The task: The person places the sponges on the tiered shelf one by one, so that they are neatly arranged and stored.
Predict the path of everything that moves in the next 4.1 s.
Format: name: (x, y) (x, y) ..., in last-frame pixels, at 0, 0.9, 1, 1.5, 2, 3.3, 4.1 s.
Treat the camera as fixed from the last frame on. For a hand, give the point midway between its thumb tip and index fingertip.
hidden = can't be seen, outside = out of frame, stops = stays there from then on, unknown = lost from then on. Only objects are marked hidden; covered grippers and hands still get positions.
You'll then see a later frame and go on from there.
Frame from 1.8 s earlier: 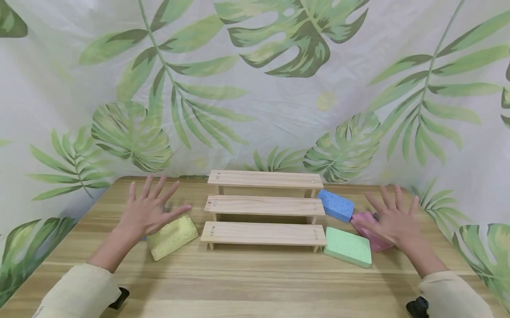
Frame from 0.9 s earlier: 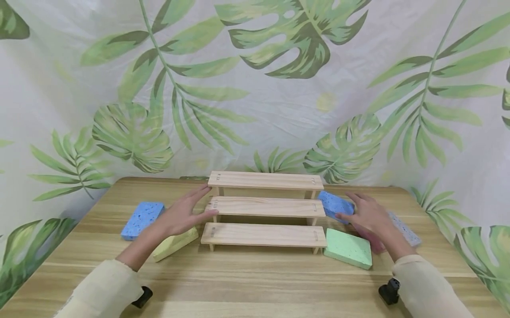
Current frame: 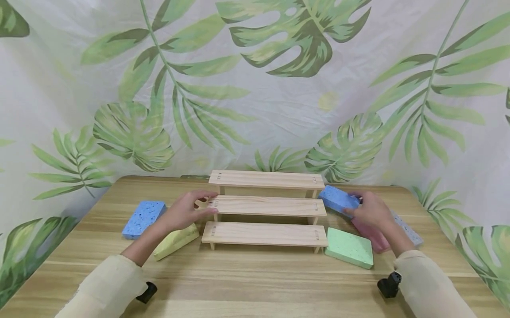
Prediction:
blue sponge: (339, 200) (346, 176) (342, 174) (320, 176) (302, 175) (263, 173) (250, 172)
right hand: (335, 201) (342, 181) (339, 180) (317, 180) (299, 179) (260, 176) (248, 174)

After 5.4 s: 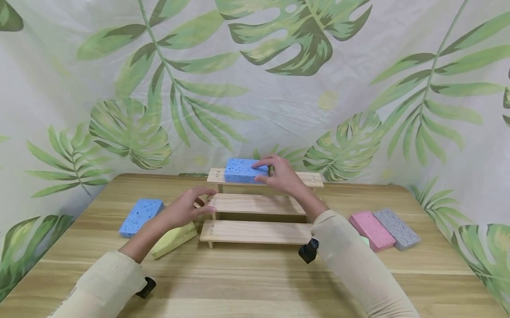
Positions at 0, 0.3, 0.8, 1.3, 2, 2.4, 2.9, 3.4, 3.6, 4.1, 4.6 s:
green sponge: (365, 241) (365, 241) (365, 241) (365, 241) (365, 241) (365, 241) (347, 246) (348, 240) (350, 233) (355, 215) (353, 205)
right hand: (244, 173) (244, 174) (260, 172) (289, 178) (322, 202) (326, 233) (329, 246) (332, 240) (335, 232) (342, 215) (341, 204)

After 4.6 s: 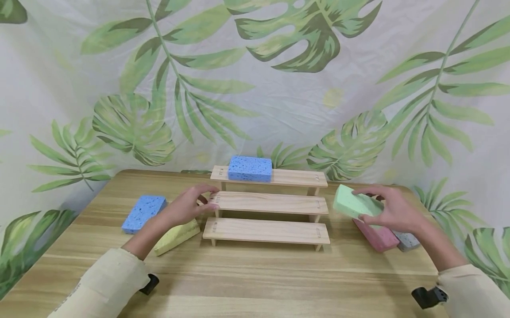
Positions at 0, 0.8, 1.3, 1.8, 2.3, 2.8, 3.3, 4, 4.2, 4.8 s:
green sponge: (358, 205) (338, 190) (327, 185) (316, 180) (313, 178) (305, 172) (295, 171) stops
right hand: (345, 204) (326, 191) (316, 185) (305, 181) (302, 179) (294, 175) (285, 174) (282, 174) (282, 175) (299, 168)

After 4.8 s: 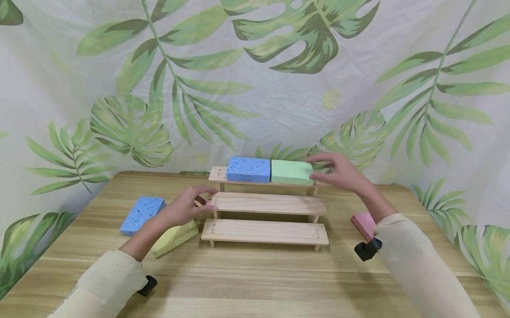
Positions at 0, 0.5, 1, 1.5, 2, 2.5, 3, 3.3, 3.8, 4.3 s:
pink sponge: (364, 225) (364, 225) (364, 225) (364, 225) (374, 233) (366, 235) (365, 228) (363, 217) (357, 213) (350, 208)
right hand: (298, 169) (323, 176) (347, 201) (362, 220) (357, 224) (351, 232) (351, 223) (351, 214) (347, 208) (341, 206)

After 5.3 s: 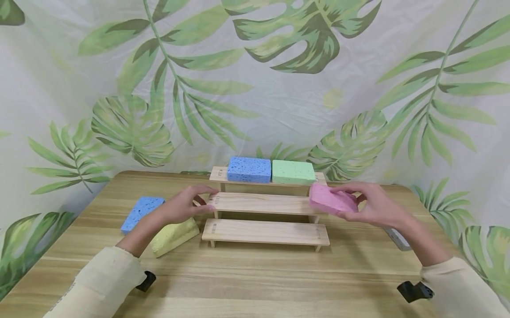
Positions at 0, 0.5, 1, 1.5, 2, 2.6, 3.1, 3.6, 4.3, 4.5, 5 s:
pink sponge: (334, 201) (321, 201) (307, 203) (298, 204) (292, 204) (280, 202) (268, 203) (256, 204) (245, 202) stops
right hand: (324, 203) (313, 203) (299, 207) (290, 208) (285, 207) (276, 205) (264, 207) (253, 208) (243, 206) (243, 207) (252, 208)

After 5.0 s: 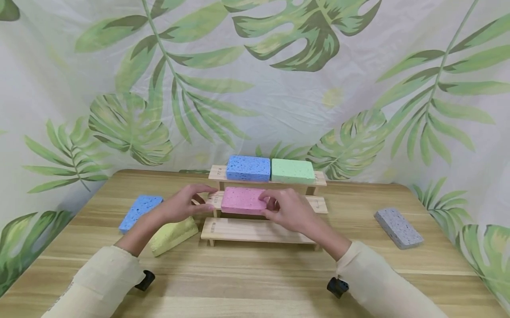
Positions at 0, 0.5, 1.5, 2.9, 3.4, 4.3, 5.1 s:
gray sponge: (398, 228) (398, 228) (398, 228) (398, 228) (398, 228) (396, 228) (382, 226)
right hand: (251, 207) (250, 201) (249, 200) (296, 205) (340, 205) (382, 222) (372, 229)

